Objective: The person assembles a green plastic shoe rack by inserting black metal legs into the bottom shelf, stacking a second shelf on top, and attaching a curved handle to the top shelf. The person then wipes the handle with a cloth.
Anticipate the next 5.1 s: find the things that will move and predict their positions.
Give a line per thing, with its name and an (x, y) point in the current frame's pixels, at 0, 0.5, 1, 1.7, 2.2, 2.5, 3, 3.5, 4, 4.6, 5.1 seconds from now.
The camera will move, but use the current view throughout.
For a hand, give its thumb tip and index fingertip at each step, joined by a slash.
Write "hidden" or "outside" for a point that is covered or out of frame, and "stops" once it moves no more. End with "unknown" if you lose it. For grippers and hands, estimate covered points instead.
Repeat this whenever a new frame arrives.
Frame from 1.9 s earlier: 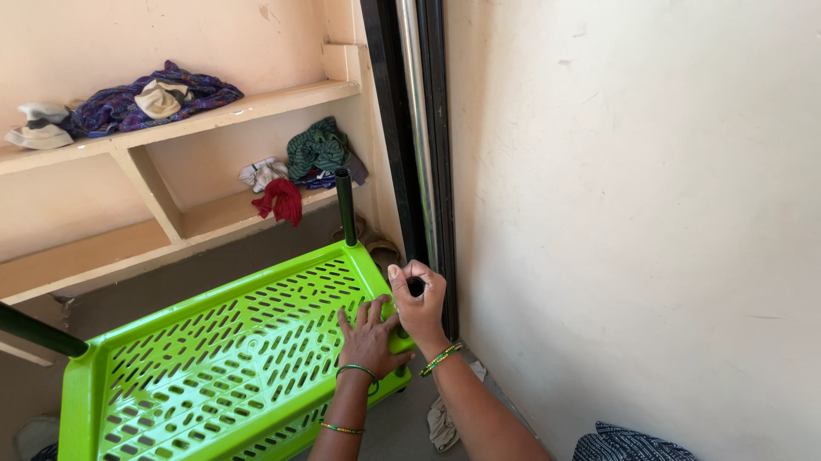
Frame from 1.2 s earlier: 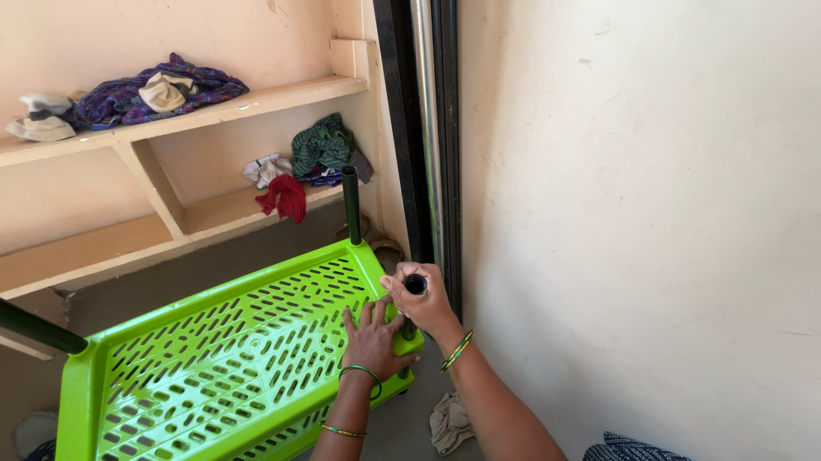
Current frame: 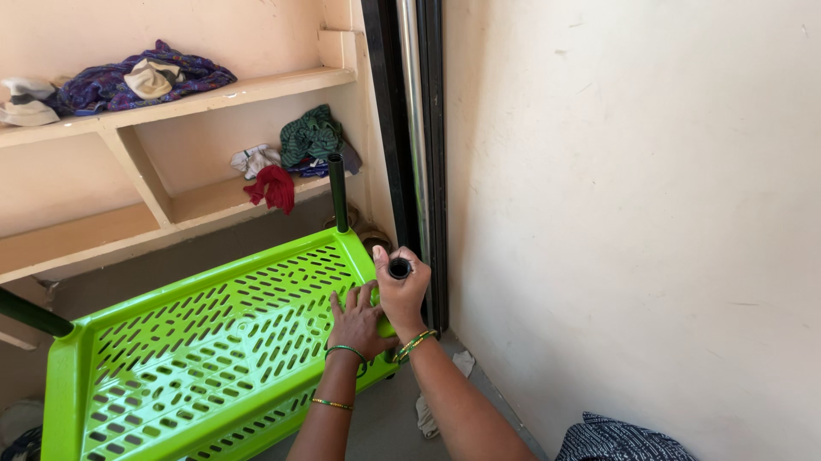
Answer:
right hand: (375, 249)/(387, 271) (370, 266)/(389, 279) (372, 256)/(385, 276) (373, 255)/(387, 273) (373, 280)/(391, 280) (365, 260)/(384, 274) (362, 263)/(378, 269) (366, 256)/(380, 270) (367, 273)/(381, 275) (372, 249)/(382, 269) (366, 262)/(385, 273)

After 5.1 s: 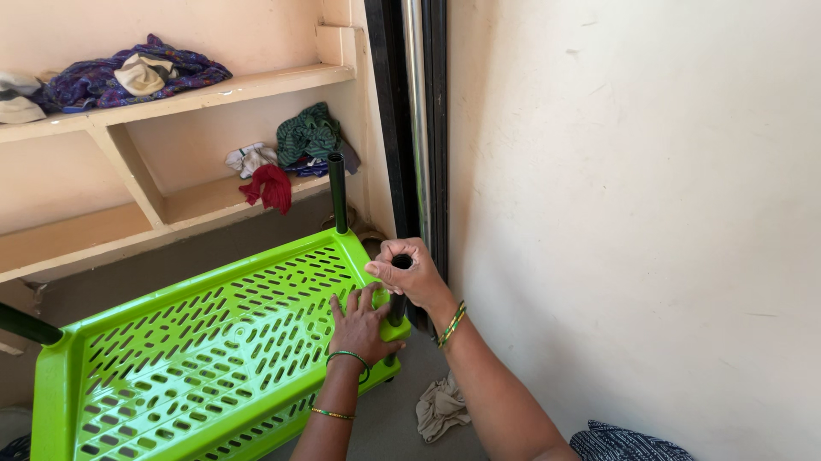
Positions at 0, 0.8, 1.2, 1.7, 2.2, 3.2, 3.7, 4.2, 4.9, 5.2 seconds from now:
black tube leg: (399, 291) (399, 289) (394, 281) (405, 300) (424, 355) stops
left hand: (399, 350)/(388, 306) (398, 350)/(388, 302) (400, 348)/(386, 303) (399, 351)/(383, 297) (355, 382)/(353, 330) outside outside outside outside outside
right hand: (369, 265)/(389, 276) (370, 273)/(386, 277) (366, 251)/(381, 270) (365, 250)/(380, 269) (368, 271)/(419, 238) outside outside outside outside outside

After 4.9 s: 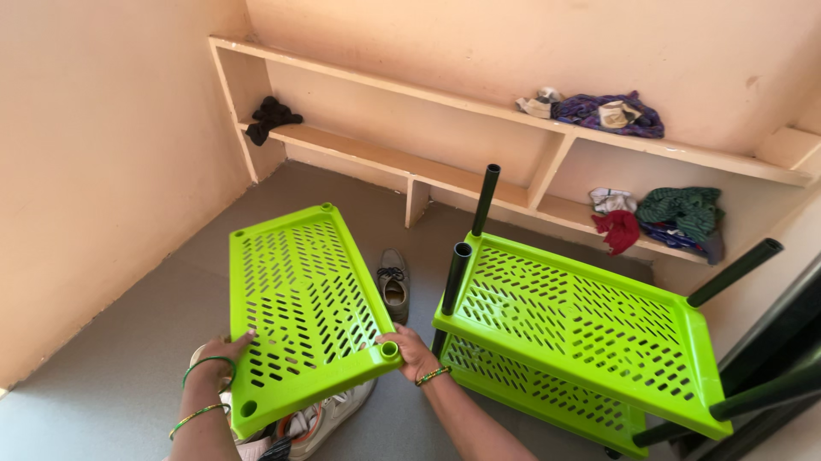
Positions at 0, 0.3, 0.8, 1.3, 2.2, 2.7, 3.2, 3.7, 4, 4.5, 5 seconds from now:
green perforated plastic shelf: (305, 307) (291, 298) (249, 260) (297, 235) (567, 251) (603, 245) (629, 244) (626, 253) (619, 253) (603, 248) (596, 251)
left hand: (252, 334)/(231, 345) (225, 307)/(233, 321) (193, 267)/(210, 248) (322, 253)/(291, 243) (465, 230)/(446, 212) (473, 203)/(452, 175) (468, 191)/(450, 168) (473, 209)/(460, 185) (502, 240)/(481, 230) (506, 248)/(490, 239) (508, 247)/(501, 243)
right hand: (377, 338)/(374, 328) (384, 327)/(375, 313) (420, 288)/(386, 276) (468, 291)/(472, 256) (776, 305)/(731, 275) outside/(776, 259) outside/(806, 271) (805, 320)/(779, 291) outside/(789, 303) outside/(774, 301) outside/(778, 310)

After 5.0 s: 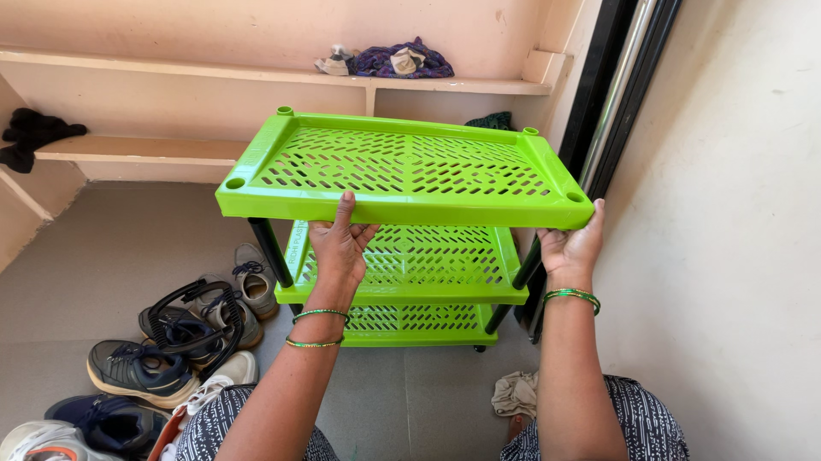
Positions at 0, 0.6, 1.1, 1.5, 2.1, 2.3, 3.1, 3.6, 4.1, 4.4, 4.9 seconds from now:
green wheeled shoe rack: (405, 275) (405, 275) (405, 275) (405, 275) (405, 275) (405, 275) (405, 275) (405, 275) (397, 274) (359, 270) (347, 283)
green perforated plastic shelf: (407, 169) (408, 169) (409, 165) (412, 168) (390, 170) (389, 170) (386, 171) (387, 172) (379, 171) (326, 163) (333, 173)
left hand: (348, 193)/(344, 193) (349, 197)/(344, 198) (355, 200)/(352, 200) (360, 206)/(356, 204) (340, 203)/(336, 201) (337, 203)/(332, 202) (330, 202)/(324, 202) (333, 203)/(330, 203) (323, 200)/(313, 200) (250, 190)/(243, 191) (353, 210)/(320, 163)
right hand: (608, 200)/(567, 189) (573, 195)/(563, 216) (585, 195)/(570, 197) (581, 204)/(566, 204) (576, 200)/(546, 200) (577, 202)/(542, 199) (568, 205)/(539, 196) (565, 209)/(543, 196) (556, 209)/(547, 194) (485, 232)/(478, 211) (476, 244)/(456, 228)

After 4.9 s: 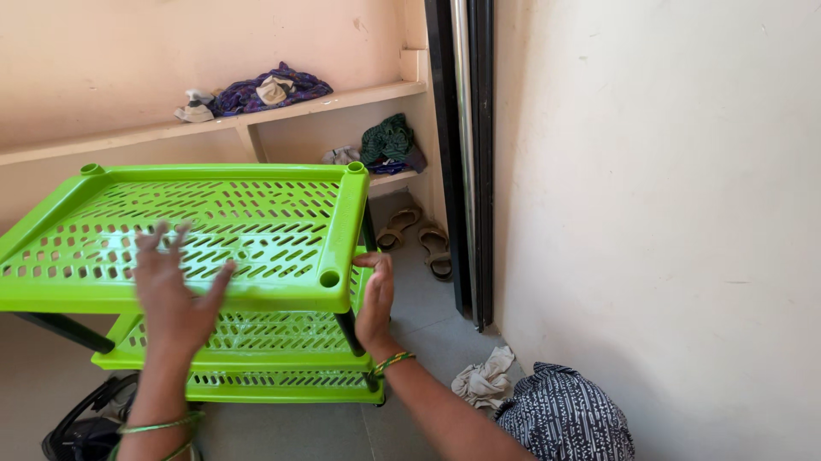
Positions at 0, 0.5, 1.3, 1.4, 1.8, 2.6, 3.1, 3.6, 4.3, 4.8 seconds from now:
black tube leg: (349, 333) (349, 333) (349, 333) (349, 333) (349, 333) (373, 246) hidden hidden hidden hidden
green wheeled shoe rack: (244, 341) (244, 341) (244, 341) (252, 345) (253, 336) (277, 284) (294, 273) stops
green perforated plastic shelf: (199, 234) (205, 241) (197, 233) (202, 228) (207, 227) (238, 190) (266, 172) (248, 173) stops
black curved handle: (80, 407) (80, 407) (80, 407) (80, 407) (80, 407) (80, 407) (80, 407) (80, 407) (88, 412) (104, 414)
left hand: (234, 267)/(182, 227) (367, 264)/(345, 220) (282, 289)/(260, 244) (220, 300)/(196, 251) (202, 293)/(166, 249) (149, 272)/(90, 276) (197, 277)/(138, 262) (109, 343)/(107, 330) (97, 418)/(84, 438) (127, 422)/(114, 439)
right hand: (374, 273)/(357, 258) (372, 194)/(365, 178) (318, 261)/(323, 215) (309, 318)/(311, 254) (325, 312)/(313, 245) (387, 220)/(412, 197) (409, 213)/(451, 199) (290, 299)/(315, 280) (177, 412)/(179, 400) (180, 424)/(183, 398)

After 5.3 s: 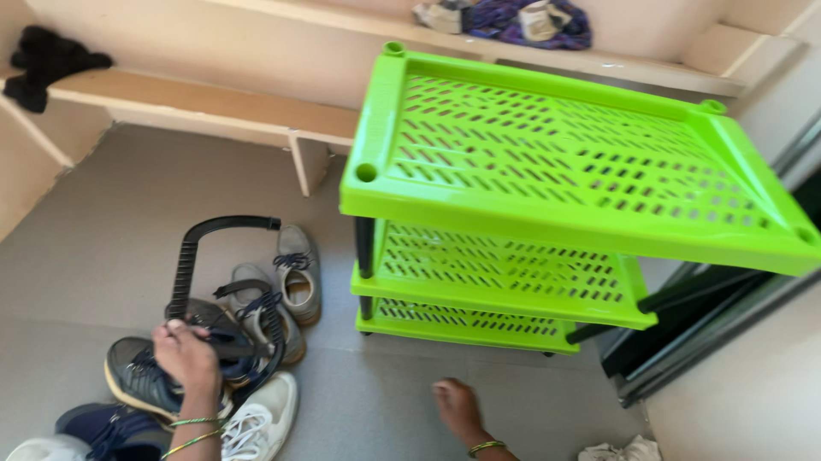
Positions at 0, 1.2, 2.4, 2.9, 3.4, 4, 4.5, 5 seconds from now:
black curved handle: (185, 266) outside (810, 377) (686, 302) (631, 242) (627, 203) (668, 305) (699, 382)
off-white wiping cloth: (621, 451) outside outside (816, 272) (667, 215) (668, 183) (798, 269) outside
left hand: (174, 320)/(186, 321) (469, 236)/(425, 240) (591, 312)/(592, 310) (552, 300)/(539, 283) (492, 244)/(494, 181) (488, 241)/(507, 171) (565, 288)/(537, 277) (556, 342)/(515, 351)
right hand: (436, 389)/(435, 387) outside/(807, 271) (777, 242)/(758, 219) (660, 248)/(679, 224) (588, 220)/(620, 198) (622, 192)/(643, 167) (624, 242)/(643, 212) (700, 268)/(691, 232)

